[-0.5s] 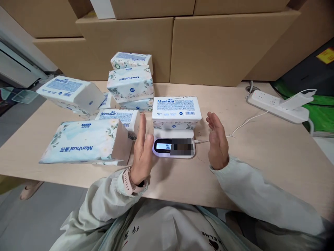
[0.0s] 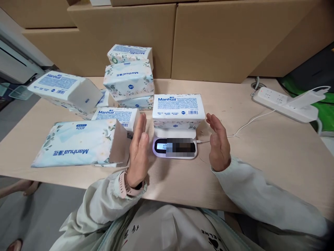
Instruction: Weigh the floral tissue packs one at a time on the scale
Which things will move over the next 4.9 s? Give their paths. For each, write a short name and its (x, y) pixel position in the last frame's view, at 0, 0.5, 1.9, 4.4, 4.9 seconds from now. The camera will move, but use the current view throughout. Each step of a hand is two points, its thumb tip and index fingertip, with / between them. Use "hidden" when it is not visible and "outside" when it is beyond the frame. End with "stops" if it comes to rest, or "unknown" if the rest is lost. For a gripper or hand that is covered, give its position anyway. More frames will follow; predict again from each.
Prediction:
floral tissue pack: (81, 143) (81, 143) (81, 143) (81, 143) (101, 139)
right hand: (210, 136)/(213, 115) (211, 135)/(211, 115) (209, 135)/(210, 116) (211, 126)/(203, 119) (128, 180)/(129, 130)

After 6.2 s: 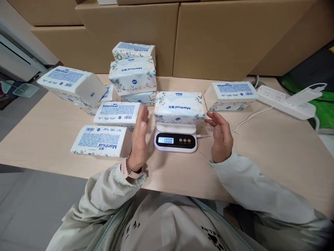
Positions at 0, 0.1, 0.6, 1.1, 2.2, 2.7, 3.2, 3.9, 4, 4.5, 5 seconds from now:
floral tissue pack: (180, 108) (180, 108) (180, 108) (180, 108) (196, 100) (217, 84) (230, 74) stops
floral tissue pack: (102, 142) (102, 142) (102, 142) (102, 142) (102, 142) (102, 142) (102, 142) (109, 148) (121, 151) (176, 109) (175, 108)
left hand: (143, 122)/(145, 104) (143, 121)/(146, 104) (144, 122)/(148, 105) (145, 122)/(146, 104) (182, 109)/(188, 93) unknown

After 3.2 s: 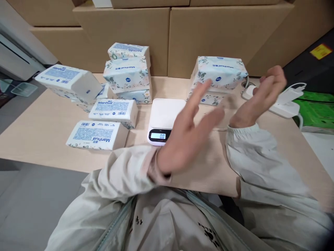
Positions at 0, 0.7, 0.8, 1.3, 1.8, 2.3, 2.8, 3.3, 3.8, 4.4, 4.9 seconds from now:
floral tissue pack: (98, 136) (102, 141) (113, 143) (167, 106) (167, 105) (167, 105) (167, 105) (167, 105) (167, 105) (168, 105) (221, 108)
left hand: (215, 104)/(214, 83) (61, 168)/(68, 148) (73, 181)/(66, 155) (142, 112)/(144, 96) (135, 119)/(141, 99) (136, 118)/(141, 98) (127, 116)/(137, 98) (130, 113)/(140, 99) (131, 112)/(143, 100) (138, 106)/(152, 97) unknown
right hand: (274, 77)/(270, 67) (116, 163)/(125, 132) (132, 172)/(141, 134) (189, 122)/(190, 104) (211, 129)/(211, 109) (212, 129)/(212, 109) (218, 128)/(213, 112) (220, 125)/(201, 120) (218, 125)/(198, 122) (191, 119)/(191, 106) (228, 114)/(236, 108)

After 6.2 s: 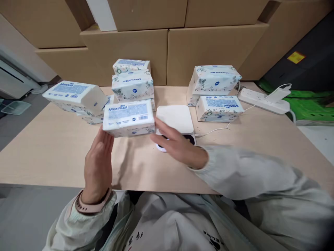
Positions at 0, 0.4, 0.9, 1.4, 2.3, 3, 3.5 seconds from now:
floral tissue pack: (129, 119) (176, 111) stops
right hand: (146, 134)/(143, 113) (192, 127)/(194, 107) (206, 132)/(206, 116) (205, 131)/(203, 119) (205, 130)/(202, 120) (200, 122)/(199, 109) (200, 117)/(198, 105)

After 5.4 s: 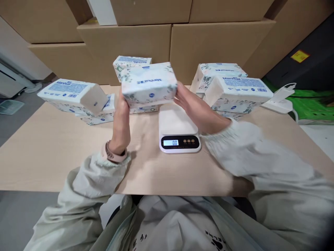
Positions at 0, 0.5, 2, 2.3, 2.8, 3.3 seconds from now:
floral tissue pack: (149, 84) (180, 111) stops
left hand: (127, 99)/(133, 79) (153, 123)/(155, 107) (142, 122)/(146, 127) (144, 122)/(148, 125) (146, 122)/(149, 123) (149, 123)/(149, 121)

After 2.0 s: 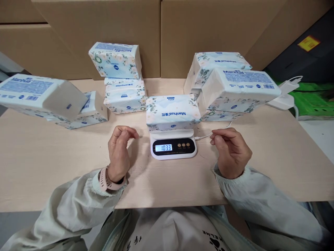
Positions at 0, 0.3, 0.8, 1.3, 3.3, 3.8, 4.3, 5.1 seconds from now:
floral tissue pack: (125, 97) (125, 97) (125, 97) (125, 97) (126, 96) (132, 89) (171, 113) (171, 113)
left hand: (128, 128)/(133, 133) (130, 128)/(136, 132) (131, 129)/(136, 128) (136, 129)/(137, 126) (121, 96)/(101, 82) (91, 104)/(88, 74) (145, 133)/(135, 105) (130, 130)/(134, 114)
right hand: (215, 135)/(211, 132) (214, 135)/(209, 132) (209, 136)/(206, 126) (208, 135)/(205, 125) unknown

